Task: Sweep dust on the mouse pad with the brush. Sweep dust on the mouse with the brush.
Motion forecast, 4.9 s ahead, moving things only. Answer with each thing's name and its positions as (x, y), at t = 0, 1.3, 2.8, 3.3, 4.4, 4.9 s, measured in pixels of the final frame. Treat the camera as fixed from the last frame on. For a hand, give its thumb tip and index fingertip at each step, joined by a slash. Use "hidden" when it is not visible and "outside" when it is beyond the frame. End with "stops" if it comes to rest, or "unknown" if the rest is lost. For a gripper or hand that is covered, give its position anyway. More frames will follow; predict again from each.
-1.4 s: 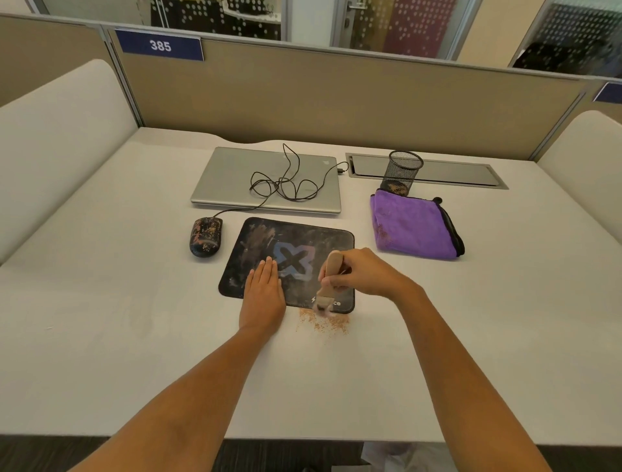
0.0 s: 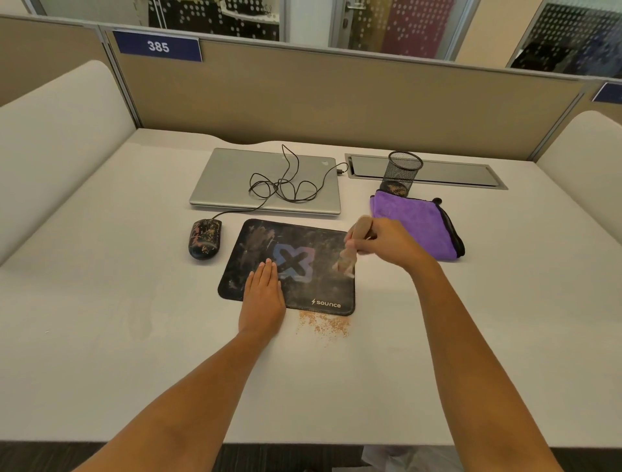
wooden-handled paint brush: (354, 245) (301, 278) (345, 259) (353, 228) (252, 207) (238, 203)
left hand: (278, 280)/(271, 259) (276, 282)/(271, 259) (276, 280)/(270, 260) (270, 271)/(263, 251) (214, 255)/(186, 224) (219, 253)/(193, 224)
right hand: (348, 244)/(346, 243) (296, 286)/(294, 287) (339, 255)/(336, 253) (359, 224)/(359, 219) (252, 205)/(253, 199) (236, 201)/(234, 196)

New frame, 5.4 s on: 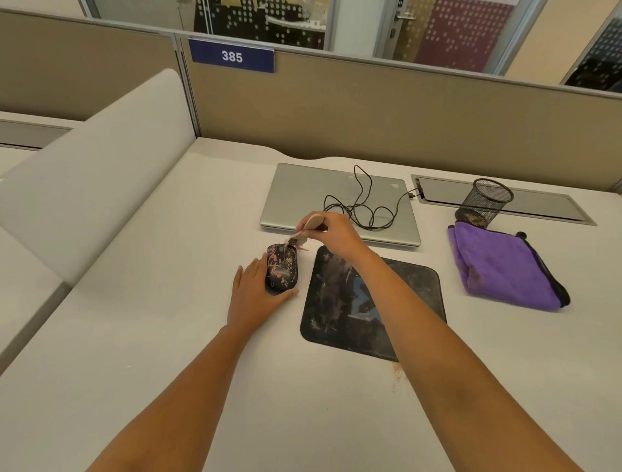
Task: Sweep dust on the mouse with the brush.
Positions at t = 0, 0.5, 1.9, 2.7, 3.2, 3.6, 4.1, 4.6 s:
wooden-handled paint brush: (306, 230) (303, 224) (320, 242) (296, 236) (298, 238) (303, 237) (299, 240) (298, 245)
right hand: (303, 233)/(299, 232) (302, 227)/(296, 225) (315, 242)/(310, 238) (293, 242)/(288, 239) (294, 244)/(288, 241) (300, 240)/(293, 240) (292, 248)/(287, 247) (295, 252)/(288, 250)

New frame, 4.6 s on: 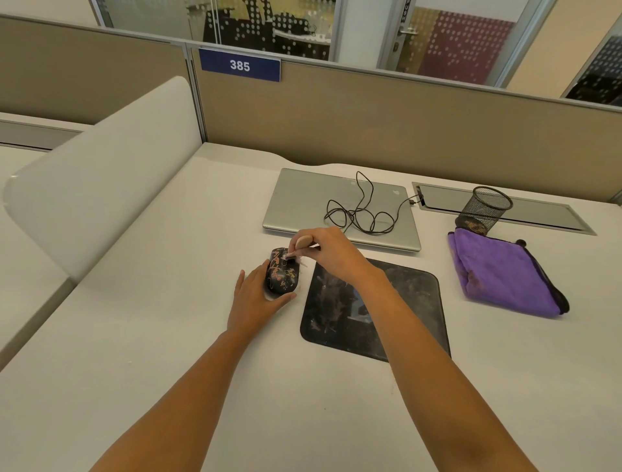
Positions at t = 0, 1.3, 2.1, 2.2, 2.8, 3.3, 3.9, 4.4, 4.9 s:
wooden-handled paint brush: (299, 246) (318, 257) (314, 275) (315, 263) (303, 260) (296, 257) (300, 264) (300, 280) (301, 284)
right hand: (296, 252)/(290, 250) (311, 259)/(307, 258) (310, 272)/(304, 273) (311, 263)/(305, 265) (300, 264)/(292, 264) (293, 261)/(286, 262) (296, 267)/(289, 268) (296, 282)/(289, 284) (300, 287)/(292, 288)

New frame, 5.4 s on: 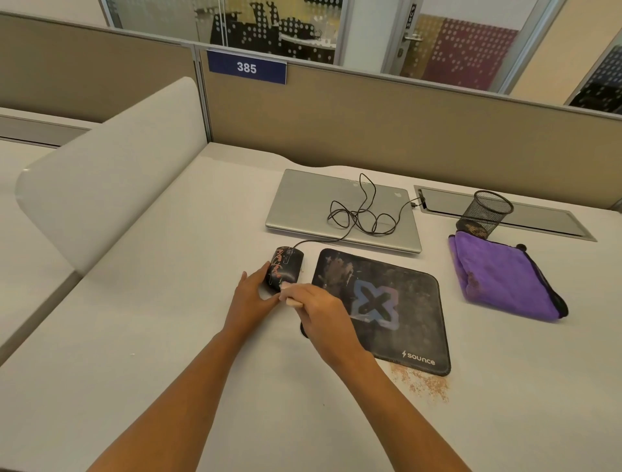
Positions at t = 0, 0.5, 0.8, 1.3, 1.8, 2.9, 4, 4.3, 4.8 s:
wooden-handled paint brush: (290, 298) (283, 301) (278, 302) (271, 300) (293, 270) (307, 245) (323, 222) (318, 229) (318, 223)
left hand: (284, 289)/(268, 260) (283, 288)/(269, 261) (283, 282)/(274, 265) (285, 281)/(261, 258) (294, 296)/(253, 250) (292, 283)/(271, 259) stops
right hand: (289, 300)/(282, 294) (283, 306)/(277, 295) (277, 305)/(271, 295) (268, 306)/(263, 293) (286, 269)/(284, 267) (299, 248)/(298, 248) (325, 216)/(324, 211) (318, 224)/(318, 222) (318, 215)/(321, 212)

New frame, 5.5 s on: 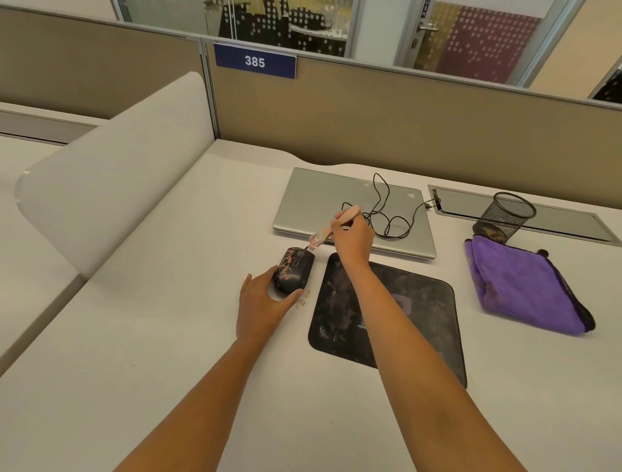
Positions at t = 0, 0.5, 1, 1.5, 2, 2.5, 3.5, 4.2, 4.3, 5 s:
wooden-handled paint brush: (333, 227) (334, 229) (319, 254) (313, 267) (297, 278) (301, 276) (340, 234) (339, 227) (337, 229) (339, 223)
right hand: (335, 219)/(338, 216) (333, 223)/(335, 220) (314, 251)/(314, 246) (306, 269)/(307, 265) (291, 280)/(290, 277) (294, 278)/(295, 274) (342, 228)/(345, 224) (340, 222)/(345, 219) (339, 224)/(343, 220) (340, 218)/(342, 215)

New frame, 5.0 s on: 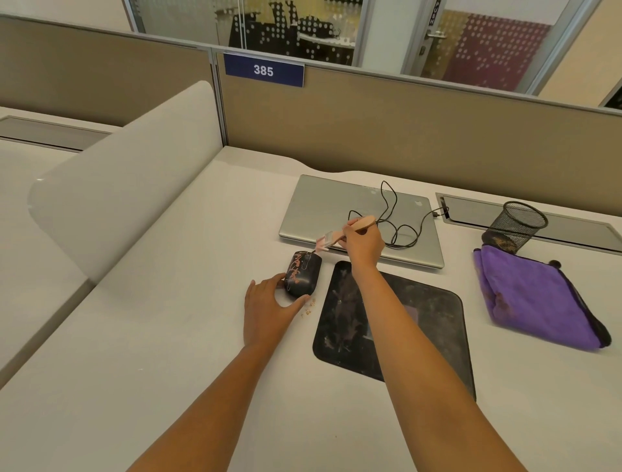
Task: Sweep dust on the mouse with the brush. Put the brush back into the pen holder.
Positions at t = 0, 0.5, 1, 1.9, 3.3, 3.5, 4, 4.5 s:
wooden-handled paint brush: (345, 232) (338, 266) (381, 247) (546, 199) (538, 218) (539, 224) stops
left hand: (306, 293)/(282, 272) (307, 293)/(284, 272) (304, 291)/(286, 272) (414, 266)/(405, 243) (436, 263)/(429, 243) (448, 261)/(442, 244) (506, 278)/(479, 261) (511, 283)/(492, 283)
right hand: (346, 226)/(348, 224) (328, 268)/(329, 264) (383, 241)/(387, 238) (543, 197)/(542, 192) (561, 202)/(558, 197) (594, 213)/(595, 207) (557, 274)/(583, 282) (548, 277)/(563, 294)

